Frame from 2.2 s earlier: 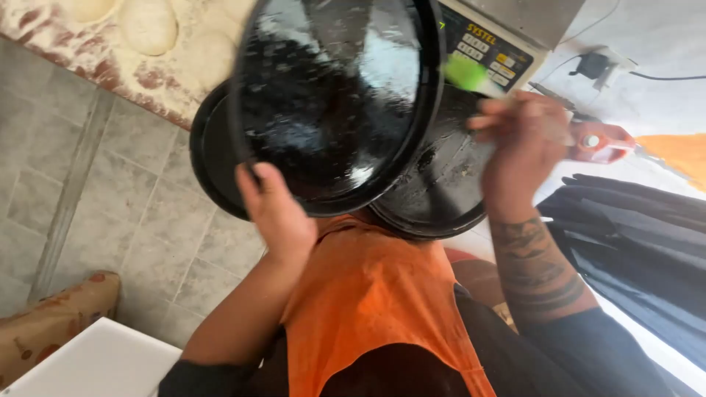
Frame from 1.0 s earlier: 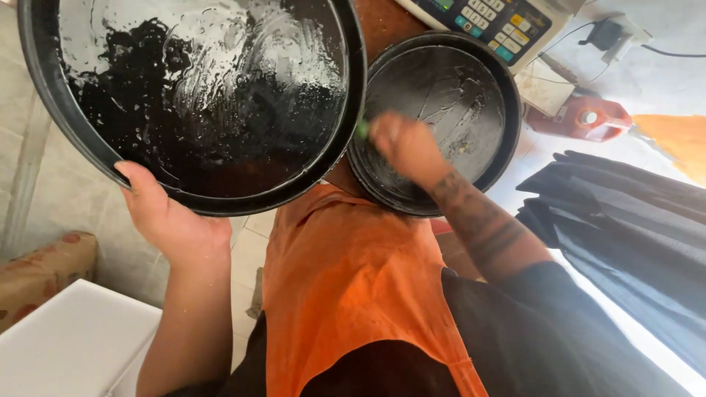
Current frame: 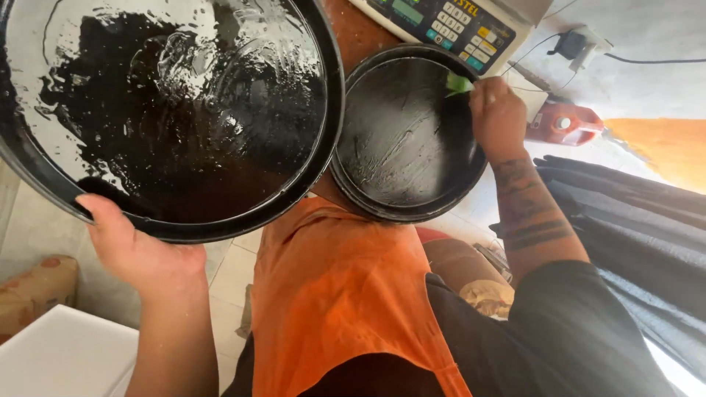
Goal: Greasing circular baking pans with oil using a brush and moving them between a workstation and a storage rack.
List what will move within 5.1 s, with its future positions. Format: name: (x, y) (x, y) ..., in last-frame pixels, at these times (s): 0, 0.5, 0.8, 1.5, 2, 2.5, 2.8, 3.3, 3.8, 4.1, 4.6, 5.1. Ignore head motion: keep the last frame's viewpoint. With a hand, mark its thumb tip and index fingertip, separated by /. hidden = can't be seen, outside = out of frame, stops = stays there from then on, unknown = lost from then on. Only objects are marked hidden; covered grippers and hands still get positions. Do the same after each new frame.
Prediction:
green silicone basting brush: (466, 85) (385, 122) (339, 144) (385, 79) (425, 215) (453, 221) (492, 212) (537, 210) (527, 199) (442, 171) (339, 74) (406, 47)
white mug of oil: hidden hidden hidden (270, 3) (270, 3) (270, 3) (270, 3) (270, 3) (270, 3) (270, 3) (270, 3) (309, 10)
round black baking pan: (163, 97) (159, 102) (153, 101) (107, 121) (196, 142) (233, 126) (230, 127) (230, 127) (230, 127) (230, 127) hidden hidden
round black baking pan: (410, 132) (410, 132) (410, 132) (410, 132) (410, 132) (410, 132) (410, 132) (413, 143) (242, 132) (200, 140) (217, 122) (217, 122)
left hand: (86, 200)/(90, 147) (80, 206)/(96, 157) (76, 206)/(90, 150) outside/(10, 176) (91, 177)/(116, 172) (173, 172)/(144, 175) (336, 158)/(316, 156) (338, 151)/(326, 163) (141, 156)/(129, 172) (115, 163)/(92, 181) (194, 69)/(174, 42) (289, 34)/(286, 20)
right hand: (476, 92)/(480, 86) (469, 154)/(478, 151) (345, 155)/(345, 150) (401, 93)/(390, 93) (439, 221)/(431, 222) (468, 229)/(458, 229) (515, 219)/(501, 218) (559, 220)/(545, 219) (550, 214)/(538, 210) (465, 180)/(455, 178) (367, 85)/(351, 72) (428, 55)/(423, 51)

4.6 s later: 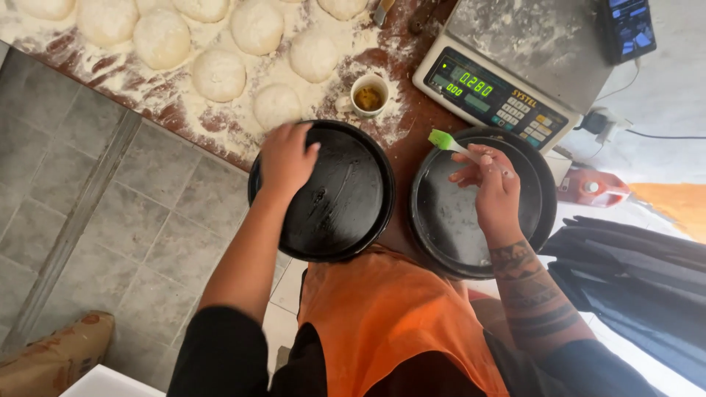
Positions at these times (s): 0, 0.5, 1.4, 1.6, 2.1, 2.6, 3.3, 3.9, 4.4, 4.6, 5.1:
green silicone basting brush: (461, 150) (503, 129) (461, 104) (464, 115) (448, 200) (546, 176) (514, 146) (462, 203) (535, 177) (441, 233) (461, 97)
white mug of oil: (370, 96) (404, 101) (431, 105) stops
left hand: (319, 144)/(309, 125) (386, 117)/(384, 107) (369, 204)/(372, 187) (388, 207)/(391, 193) (408, 212)/(409, 199) (375, 215)/(375, 204) (365, 210)/(367, 201) (351, 220)/(355, 209) (354, 219)/(358, 209) (364, 216)/(368, 207) (359, 228)/(359, 218)
right hand: (488, 159)/(470, 149) (524, 135)/(517, 132) (481, 102)/(472, 101) (492, 119)/(477, 120) (469, 182)/(458, 201) (568, 179)/(563, 179) (529, 154)/(523, 150) (476, 211)/(478, 218) (545, 182)/(553, 177) (444, 254)/(445, 247) (476, 91)/(466, 97)

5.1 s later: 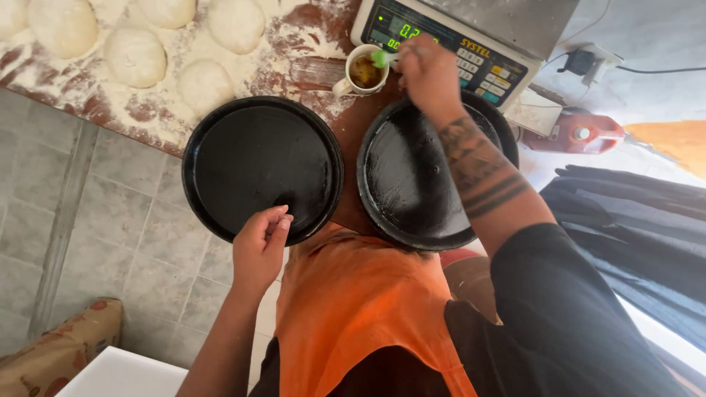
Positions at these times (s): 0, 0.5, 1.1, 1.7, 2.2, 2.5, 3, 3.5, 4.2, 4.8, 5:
green silicone basting brush: (393, 57) (393, 62) (456, 223) (492, 201) (442, 182) (494, 133) (504, 168) (508, 212) (443, 154) (374, 69) (373, 72)
round black baking pan: (438, 170) (438, 170) (438, 170) (438, 170) (438, 170) (438, 170) (438, 169) (409, 175) (254, 180) (260, 182) (260, 182)
left hand: (283, 221)/(286, 209) (275, 220)/(278, 208) (283, 202)/(289, 189) (286, 200)/(292, 187) (332, 202)/(333, 190) (361, 182)/(353, 175) (362, 165)/(346, 178) (326, 184)/(315, 189) (209, 243)/(208, 241) (208, 284)/(233, 286) (244, 313)/(250, 317)
right hand: (408, 49)/(399, 56) (415, 60)/(404, 60) (468, 225)/(466, 218) (496, 206)/(506, 205) (445, 212)/(446, 206) (498, 145)/(503, 139) (508, 165)/(520, 174) (525, 238)/(513, 239) (481, 157)/(469, 154) (378, 62)/(377, 63) (375, 66)/(374, 70)

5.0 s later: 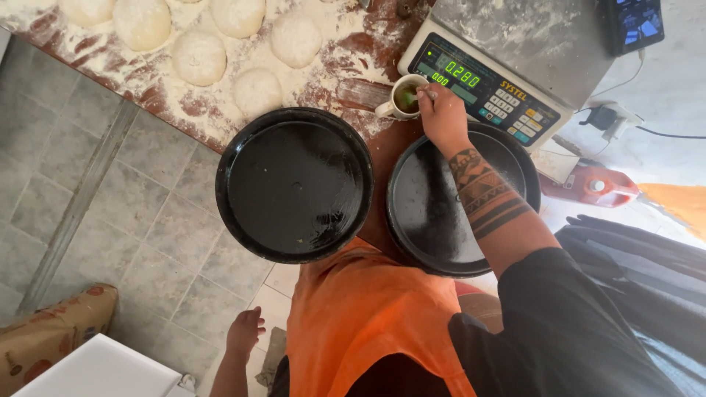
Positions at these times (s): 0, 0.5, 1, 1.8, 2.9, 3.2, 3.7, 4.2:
green silicone basting brush: (419, 96) (438, 93) (484, 149) hidden (473, 174) (409, 216) (413, 97) (449, 104)
left hand: (256, 310)/(260, 316) (248, 289)/(250, 295) (255, 284)/(259, 289) (255, 283)/(253, 288) (252, 274)/(252, 278) (256, 281)/(255, 284) (256, 284)/(261, 285) (255, 280)/(260, 281)
right hand: (422, 91)/(420, 95) (461, 88)/(450, 89) (509, 154)/(504, 150) (515, 232)/(522, 234) (490, 172)/(484, 179) (415, 214)/(411, 209) (420, 91)/(419, 90) (480, 105)/(468, 103)

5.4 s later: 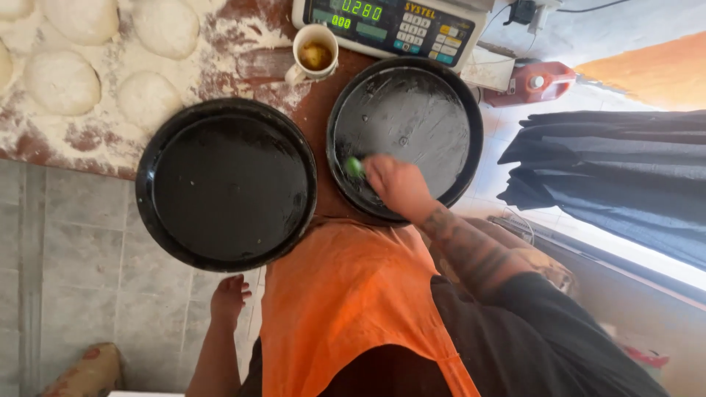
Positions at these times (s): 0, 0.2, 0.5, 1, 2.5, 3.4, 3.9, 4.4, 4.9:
green silicone basting brush: (360, 169) (409, 195) (410, 124) (374, 89) (476, 153) (501, 124) (339, 62) (321, 53) (333, 44)
round black baking pan: (404, 140) (404, 140) (404, 140) (404, 140) (407, 144) (262, 210) (220, 199) stops
left hand: (238, 278)/(241, 278) (237, 271)/(239, 273) (245, 273)/(244, 276) (267, 270)/(264, 274) (351, 177)/(334, 185) (213, 293)/(214, 314) (217, 270)/(225, 283) (224, 307)/(243, 307) (289, 336)/(295, 333)
right hand: (369, 171)/(369, 167) (420, 199)/(417, 190) (416, 142)/(419, 135) (381, 108)/(378, 103) (501, 143)/(484, 144) (542, 121)/(530, 124) (362, 58)/(354, 52) (322, 42)/(327, 39) (355, 19)/(346, 31)

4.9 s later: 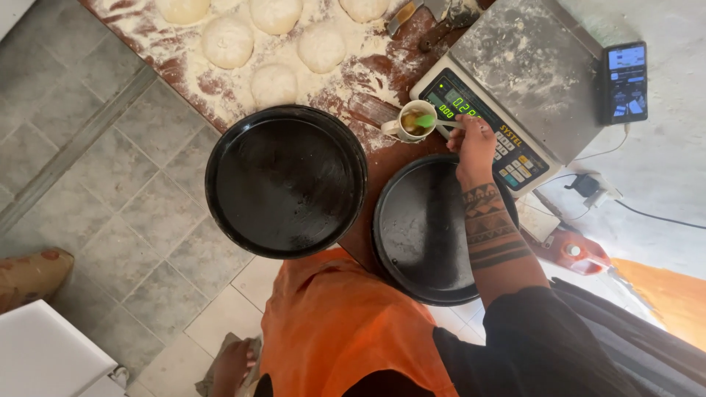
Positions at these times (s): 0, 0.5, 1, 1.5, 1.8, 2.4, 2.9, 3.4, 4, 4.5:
green silicone basting brush: (441, 124) (476, 170) (399, 211) (420, 279) (405, 231) (410, 248) (463, 215) (485, 195) (430, 121) (447, 130)
left hand: (246, 340)/(252, 343) (249, 298)/(254, 302) (249, 299)/(254, 302) (253, 315)/(254, 320) (247, 294)/(248, 296) (247, 300)/(251, 303) (254, 298)/(252, 301) (255, 295)/(253, 298) (251, 300)/(254, 303) (250, 299)/(255, 303)
right hand: (468, 117)/(456, 120) (498, 173)/(494, 177) (415, 212)/(413, 219) (426, 259)/(428, 269) (420, 219)/(421, 227) (418, 245)/(421, 249) (474, 220)/(477, 222) (485, 200)/(491, 200) (440, 114)/(436, 123) (479, 131)/(467, 131)

